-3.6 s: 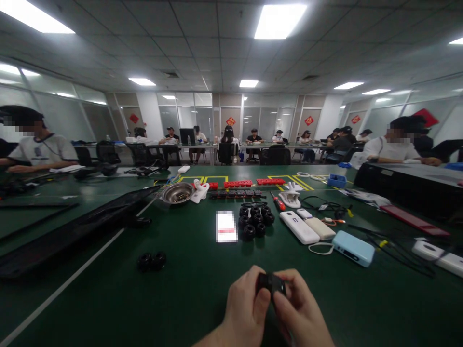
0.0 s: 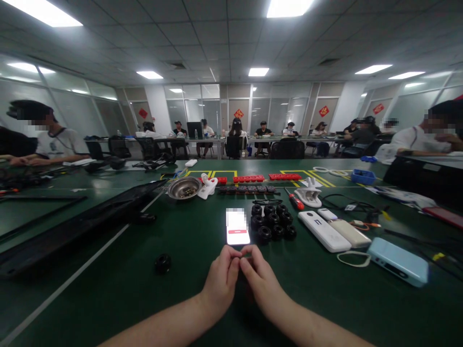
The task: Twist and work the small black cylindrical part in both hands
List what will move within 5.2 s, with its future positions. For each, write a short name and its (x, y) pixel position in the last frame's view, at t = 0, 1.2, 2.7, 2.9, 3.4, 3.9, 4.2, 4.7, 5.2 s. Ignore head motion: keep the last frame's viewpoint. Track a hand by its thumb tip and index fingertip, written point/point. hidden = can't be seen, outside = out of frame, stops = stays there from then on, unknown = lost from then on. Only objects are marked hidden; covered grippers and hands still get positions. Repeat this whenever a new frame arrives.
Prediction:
black cylindrical threaded part: hidden (234, 261) (241, 264) (240, 265) (241, 264) (244, 259) (243, 258) (239, 256) (245, 258)
black round cap nut: hidden (237, 258) (245, 265) (243, 262) (235, 263) (233, 262) (232, 259) (229, 255) (234, 260)
left hand: (237, 256)/(241, 261) (231, 244)/(236, 254) (237, 249)/(239, 259) (237, 248)/(245, 257) (247, 256)/(246, 260) (249, 265)/(244, 249) (244, 256)/(243, 252) (241, 252)/(240, 247) (248, 265)/(244, 251)
right hand: (239, 257)/(241, 263) (240, 270)/(238, 247) (249, 254)/(248, 266) (244, 266)/(245, 267) (248, 259)/(253, 272) (250, 250)/(252, 273) (245, 264)/(245, 265) (244, 260)/(246, 270) (247, 252)/(247, 268)

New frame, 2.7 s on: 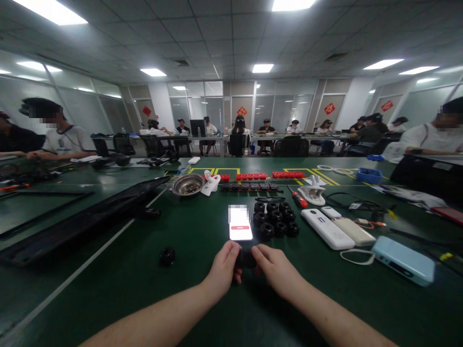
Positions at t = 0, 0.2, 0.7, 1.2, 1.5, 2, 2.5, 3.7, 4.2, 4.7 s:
black round cap nut: (248, 258) (246, 255) (238, 256) (237, 255) (235, 252) (233, 248) (238, 252) (239, 254) stops
left hand: (240, 243)/(241, 254) (240, 243)/(247, 252) (249, 250)/(248, 255) (252, 259)/(247, 244) (247, 251)/(246, 247) (244, 246)/(243, 242) (250, 259)/(247, 246) (249, 263)/(248, 245) (251, 265)/(250, 246) (251, 268)/(251, 248)
right hand: (251, 248)/(250, 260) (247, 260)/(247, 261) (250, 253)/(255, 267) (253, 245)/(254, 268) (248, 258)/(247, 260) (246, 255)/(248, 265) (250, 247)/(250, 262) (253, 242)/(253, 268) (253, 242)/(254, 273) (255, 243)/(255, 273)

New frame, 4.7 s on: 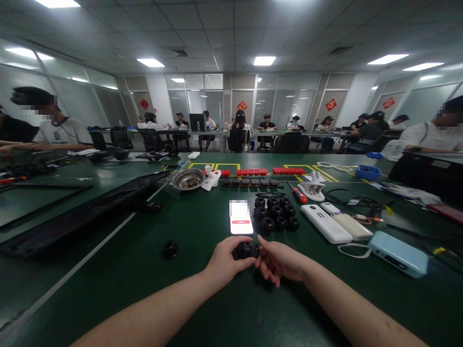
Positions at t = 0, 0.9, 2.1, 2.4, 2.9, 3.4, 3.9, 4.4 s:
right hand: (256, 236)/(256, 265) (256, 238)/(253, 266) (254, 240)/(256, 269) (254, 241)/(255, 267) (254, 245)/(254, 262) (256, 241)/(255, 263) (252, 252)/(254, 261) (253, 246)/(255, 261)

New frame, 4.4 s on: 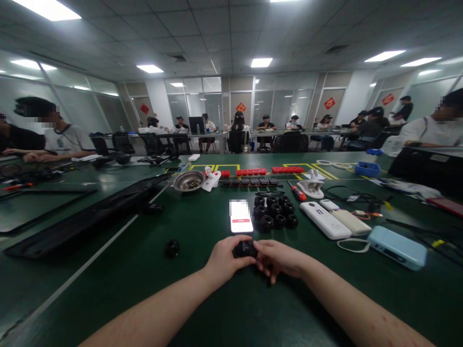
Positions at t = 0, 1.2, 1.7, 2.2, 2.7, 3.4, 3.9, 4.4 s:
right hand: (252, 243)/(254, 257) (255, 235)/(256, 270) (256, 234)/(256, 270) (255, 235)/(255, 268) (254, 236)/(255, 266) (253, 238)/(258, 270) stops

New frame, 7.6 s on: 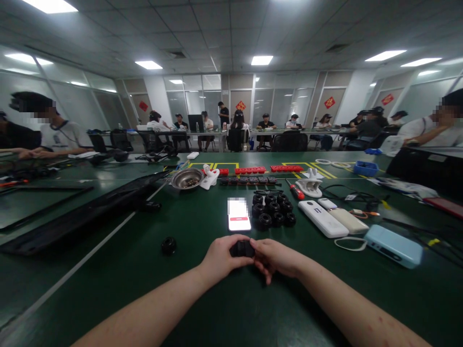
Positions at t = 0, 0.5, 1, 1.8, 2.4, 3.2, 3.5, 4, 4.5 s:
right hand: (248, 239)/(252, 258) (248, 240)/(251, 257) (249, 236)/(251, 261) (250, 233)/(248, 256) (251, 232)/(252, 260) (244, 249)/(249, 249) (249, 234)/(253, 260) (250, 233)/(253, 259) (253, 229)/(252, 258)

